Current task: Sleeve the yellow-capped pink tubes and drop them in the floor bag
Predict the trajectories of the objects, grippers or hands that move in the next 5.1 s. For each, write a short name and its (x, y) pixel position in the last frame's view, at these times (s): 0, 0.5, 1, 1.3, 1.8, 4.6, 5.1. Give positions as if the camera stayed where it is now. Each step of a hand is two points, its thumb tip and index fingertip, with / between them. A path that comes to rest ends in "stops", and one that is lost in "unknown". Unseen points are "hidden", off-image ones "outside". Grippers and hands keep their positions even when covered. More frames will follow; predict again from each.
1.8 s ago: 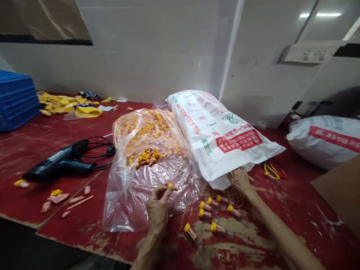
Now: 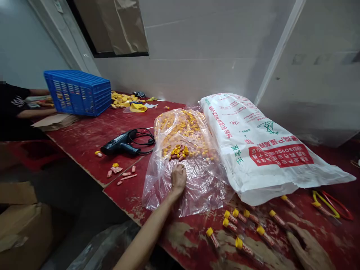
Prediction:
yellow-capped pink tube: hidden hidden (195, 186) (227, 208) (240, 225) hidden hidden
yellow-capped pink tube: hidden hidden hidden hidden hidden (200, 198) (233, 219)
clear plastic sleeve: hidden hidden hidden (263, 222) (270, 232) hidden hidden
left hand: (184, 169)/(189, 168) (187, 163)/(190, 163) (195, 187)/(190, 185) (224, 208)/(218, 201) (240, 228)/(232, 217) (202, 195)/(199, 192) (237, 222)/(231, 213)

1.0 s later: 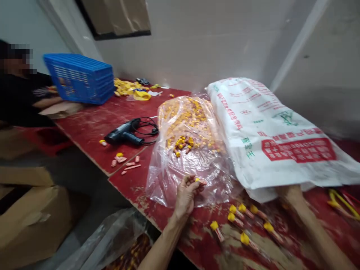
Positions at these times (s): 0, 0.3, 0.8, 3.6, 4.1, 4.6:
yellow-capped pink tube: (200, 181) (236, 208) (253, 229) hidden hidden hidden
yellow-capped pink tube: hidden hidden hidden (205, 190) (239, 215) (239, 220)
clear plastic sleeve: hidden (276, 224) (286, 238) hidden hidden hidden
clear plastic sleeve: hidden hidden hidden hidden (278, 238) (290, 240)
left hand: (201, 182)/(196, 179) (234, 208)/(227, 199) (252, 233)/(243, 218) (208, 189)/(205, 186) (248, 224)/(240, 212) (249, 236)/(243, 223)
right hand: (271, 180)/(271, 181) (274, 224)/(269, 213) (287, 245)/(285, 232) unknown

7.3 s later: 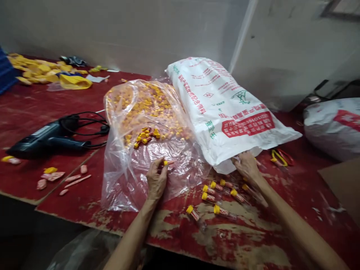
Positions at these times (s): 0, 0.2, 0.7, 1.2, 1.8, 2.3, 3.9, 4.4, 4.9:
yellow-capped pink tube: (169, 163) (184, 173) (217, 216) (220, 223) (240, 244) hidden (221, 267) outside outside
yellow-capped pink tube: (223, 212) (223, 212) (223, 212) (223, 212) (223, 212) (223, 212) (257, 227) (209, 267) (199, 262)
clear plastic sleeve: hidden (244, 188) (242, 217) (231, 226) (245, 252) hidden hidden hidden hidden
left hand: (166, 164)/(164, 158) (182, 176)/(178, 167) (214, 220)/(209, 212) (218, 227)/(214, 217) (236, 254)/(243, 239) (234, 260)/outside (239, 268)/(233, 254) (214, 263)/(216, 249) (202, 260)/(203, 247)
right hand: (231, 159)/(230, 155) (245, 192)/(238, 182) (241, 225)/(244, 211) (232, 237)/(224, 215) (241, 227)/(235, 240) (265, 234)/(263, 233) (261, 226)/(264, 232) (232, 254)/(220, 240) (242, 256)/(231, 244)

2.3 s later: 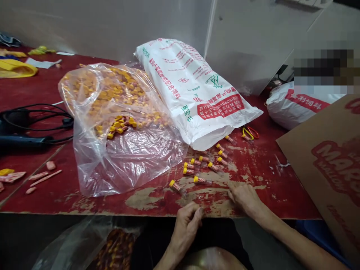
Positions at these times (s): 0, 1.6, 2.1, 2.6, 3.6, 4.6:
yellow-capped pink tube: hidden (195, 216) (180, 224) (171, 224) (181, 213) (177, 219)
yellow-capped pink tube: (201, 181) (227, 188) (187, 218) (178, 217) (187, 208) hidden
yellow-capped pink tube: (176, 187) (176, 187) (176, 187) (176, 187) (189, 206) (186, 211)
yellow-capped pink tube: (214, 167) (214, 167) (214, 167) (214, 167) (214, 167) (194, 213)
left hand: (203, 208)/(205, 219) (208, 212)/(205, 206) (189, 214)/(191, 205) (179, 214)/(181, 206) (189, 202)/(192, 196) (184, 202)/(191, 202)
right hand: (231, 190)/(231, 190) (229, 186)/(232, 190) (203, 206)/(195, 200) (211, 205)/(204, 200) unknown

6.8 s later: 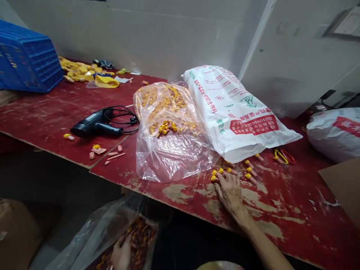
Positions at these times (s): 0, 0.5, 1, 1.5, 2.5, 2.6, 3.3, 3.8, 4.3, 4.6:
yellow-capped pink tube: (251, 178) (251, 178) (251, 178) (251, 178) (236, 200) (224, 203) (214, 214) (221, 211) hidden hidden
yellow-capped pink tube: (217, 179) (235, 192) (254, 207) (225, 213) (218, 209) (215, 209) (209, 212) (216, 208) (206, 211) (205, 210)
yellow-capped pink tube: (217, 174) (217, 174) (217, 174) (217, 174) (217, 174) (217, 174) (250, 201) (235, 203) (215, 206) (215, 206)
yellow-capped pink tube: (223, 172) (223, 172) (223, 172) (223, 172) (223, 172) (223, 172) (223, 172) (223, 172) (223, 175) (240, 194)
left hand: (133, 225)/(130, 229) (198, 203)/(195, 199) (229, 202)/(226, 200) (228, 204)/(224, 200) (225, 202)/(225, 197) (222, 201)/(221, 195) (217, 202)/(218, 199) (225, 202)/(223, 197) (213, 203)/(213, 191) (213, 202)/(212, 190)
right hand: (219, 182)/(218, 175) (254, 202)/(257, 208) (251, 200)/(252, 207) (254, 180)/(255, 179) (238, 199)/(237, 203) (231, 202)/(228, 202) (253, 201)/(257, 208) (250, 201)/(250, 206) (223, 178)/(223, 176) (239, 194)/(241, 198)

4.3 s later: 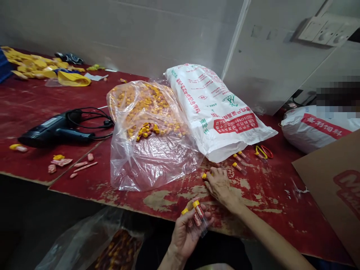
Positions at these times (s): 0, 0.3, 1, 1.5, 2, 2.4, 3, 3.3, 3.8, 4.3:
yellow-capped pink tube: (188, 220) (188, 218) (195, 215) hidden hidden hidden hidden hidden hidden hidden
yellow-capped pink tube: (199, 211) (199, 211) (206, 208) (174, 218) hidden hidden hidden hidden hidden hidden
yellow-capped pink tube: (207, 177) (224, 194) (234, 197) (175, 212) hidden hidden hidden hidden hidden hidden
yellow-capped pink tube: (217, 173) (217, 173) (217, 173) (217, 173) (217, 176) (226, 186) (234, 197) (219, 199) (206, 210) (208, 212)
left hand: (197, 209)/(197, 195) (196, 208)/(197, 194) (203, 204)/(203, 193) (183, 216)/(177, 202) unknown
right hand: (208, 180)/(208, 178) (223, 195)/(225, 198) (235, 196)/(236, 204) (182, 229)/(174, 216) (220, 181)/(217, 175) (228, 189)/(228, 190) (234, 200)/(235, 205) (221, 200)/(219, 204) (217, 169)/(217, 168) unknown

